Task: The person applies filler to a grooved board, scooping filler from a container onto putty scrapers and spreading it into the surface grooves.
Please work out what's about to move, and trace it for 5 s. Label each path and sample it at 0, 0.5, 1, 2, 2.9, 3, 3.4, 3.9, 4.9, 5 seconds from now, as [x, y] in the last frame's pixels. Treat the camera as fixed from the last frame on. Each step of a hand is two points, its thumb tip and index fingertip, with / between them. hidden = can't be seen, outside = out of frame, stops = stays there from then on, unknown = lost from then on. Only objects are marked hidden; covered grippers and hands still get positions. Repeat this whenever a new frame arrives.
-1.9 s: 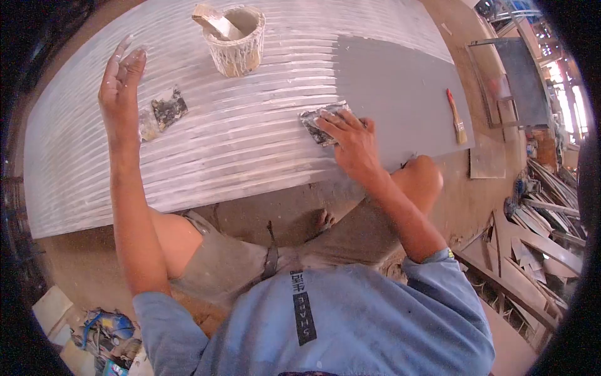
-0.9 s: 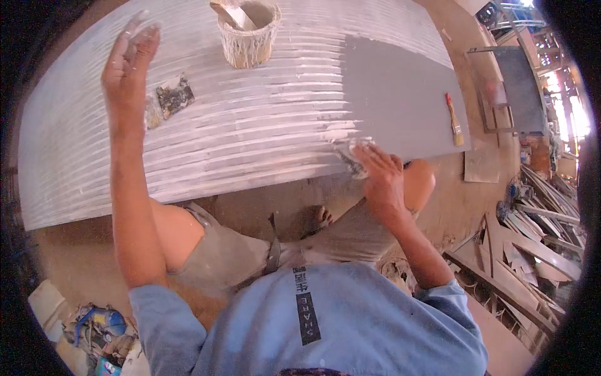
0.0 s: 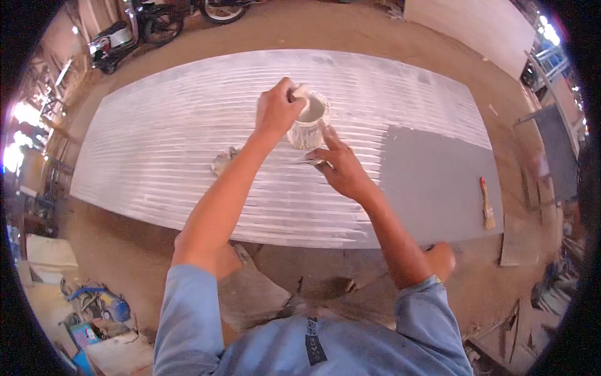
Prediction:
flat filler-stained scraper blade: [313, 161] [326, 145] [326, 142] [316, 125] [407, 132] [409, 130] [388, 126] [386, 130] [389, 180] [391, 186]
flat filler-coated scooping spatula: [299, 94] [316, 90] [313, 103] [307, 100] [302, 103] [298, 105] stops
left hand: [302, 98]/[294, 91] [315, 93]/[311, 94] [303, 96]/[297, 92] [290, 98]/[289, 81] [308, 107]/[299, 94] [292, 109]/[280, 87] [234, 152]/[225, 136] [237, 153]/[230, 134] [237, 158]/[231, 138] [237, 159]/[232, 139]
right hand: [320, 164]/[312, 156] [327, 161]/[321, 154] [330, 165]/[324, 151] [325, 125]/[319, 122] [414, 136]/[406, 133] [412, 137]/[409, 130] [397, 130]/[387, 121] [394, 134]/[384, 127] [403, 190]/[391, 178] [404, 195]/[391, 183]

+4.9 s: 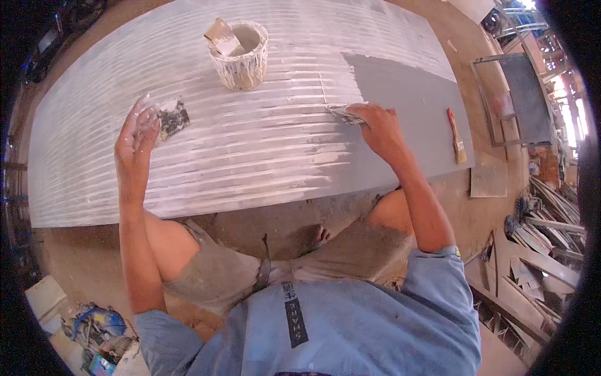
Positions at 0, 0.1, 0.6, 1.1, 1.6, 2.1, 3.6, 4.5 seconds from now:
flat filler-stained scraper blade: [347, 113] [350, 120] [354, 152] [364, 179] [357, 65] [353, 61] [373, 106] [382, 147]
left hand: [154, 121]/[145, 98] [154, 122]/[146, 99] [159, 121]/[150, 100] [169, 127]/[161, 103] [163, 142]/[153, 116] [156, 123]/[149, 103] [293, 58]/[275, 11] [277, 75]/[265, 27]
right hand: [365, 123]/[349, 110] [367, 129]/[350, 116] [375, 166]/[358, 147] [383, 196]/[367, 174] [373, 76]/[361, 60] [369, 70]/[357, 59] [387, 113]/[376, 103] [400, 161]/[385, 144]

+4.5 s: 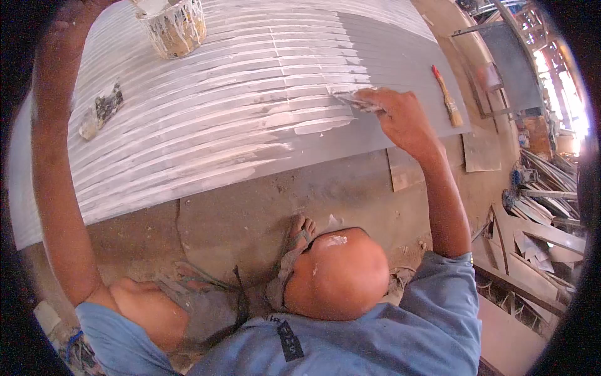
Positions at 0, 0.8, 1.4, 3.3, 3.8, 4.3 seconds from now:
flat filler-stained scraper blade: [358, 100] [371, 147] [388, 180] hidden hidden [387, 155]
right hand: [385, 114]/[362, 95] [397, 167]/[375, 142] [410, 195]/[394, 168] unknown

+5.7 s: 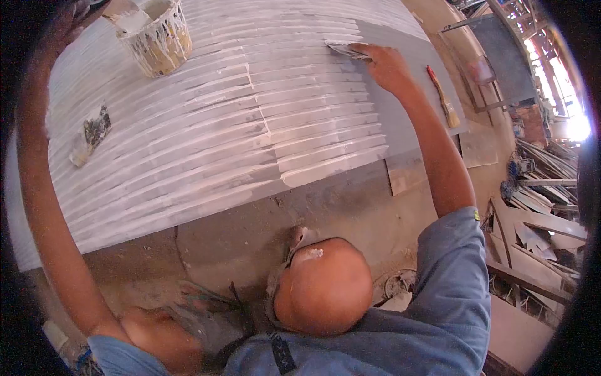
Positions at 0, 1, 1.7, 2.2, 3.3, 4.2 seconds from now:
flat filler-stained scraper blade: [347, 50] [334, 37] [358, 77] [373, 70] [335, 30] [352, 61]
right hand: [372, 62]/[352, 46] [359, 45]/[342, 33] [382, 91]/[360, 69] [396, 82]/[377, 60] [363, 32]/[341, 25] [381, 69]/[357, 57]

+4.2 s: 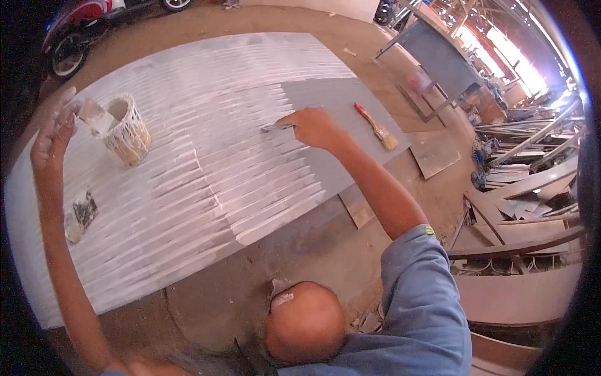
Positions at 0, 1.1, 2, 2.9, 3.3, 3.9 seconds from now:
flat filler-stained scraper blade: [276, 127] [304, 158] [322, 191] [328, 179] [334, 202] [345, 199]
left hand: [66, 121]/[67, 99] [77, 110]/[82, 88] [95, 112]/[94, 91] [77, 99]/[83, 90] [99, 116]/[101, 94] [96, 110]/[99, 90]
right hand: [301, 127]/[280, 122] [330, 159]/[306, 153] [350, 199]/[322, 184] [349, 180]/[329, 170] [362, 212]/[334, 196] [351, 217]/[346, 191]

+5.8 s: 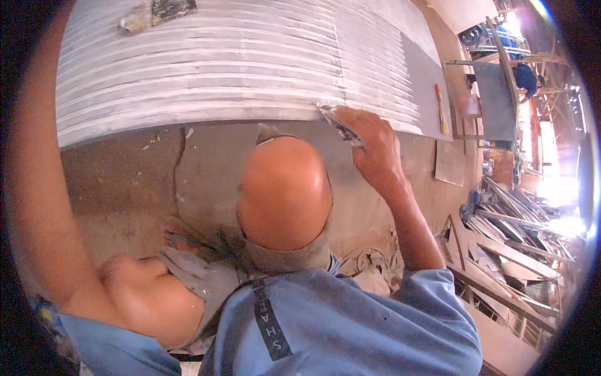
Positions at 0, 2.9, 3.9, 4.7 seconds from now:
flat filler-stained scraper blade: [339, 124] [342, 78] [324, 71] [320, 92]
right hand: [361, 142]/[340, 112] [361, 93]/[343, 74] [343, 83]/[322, 64] [346, 107]/[324, 82]

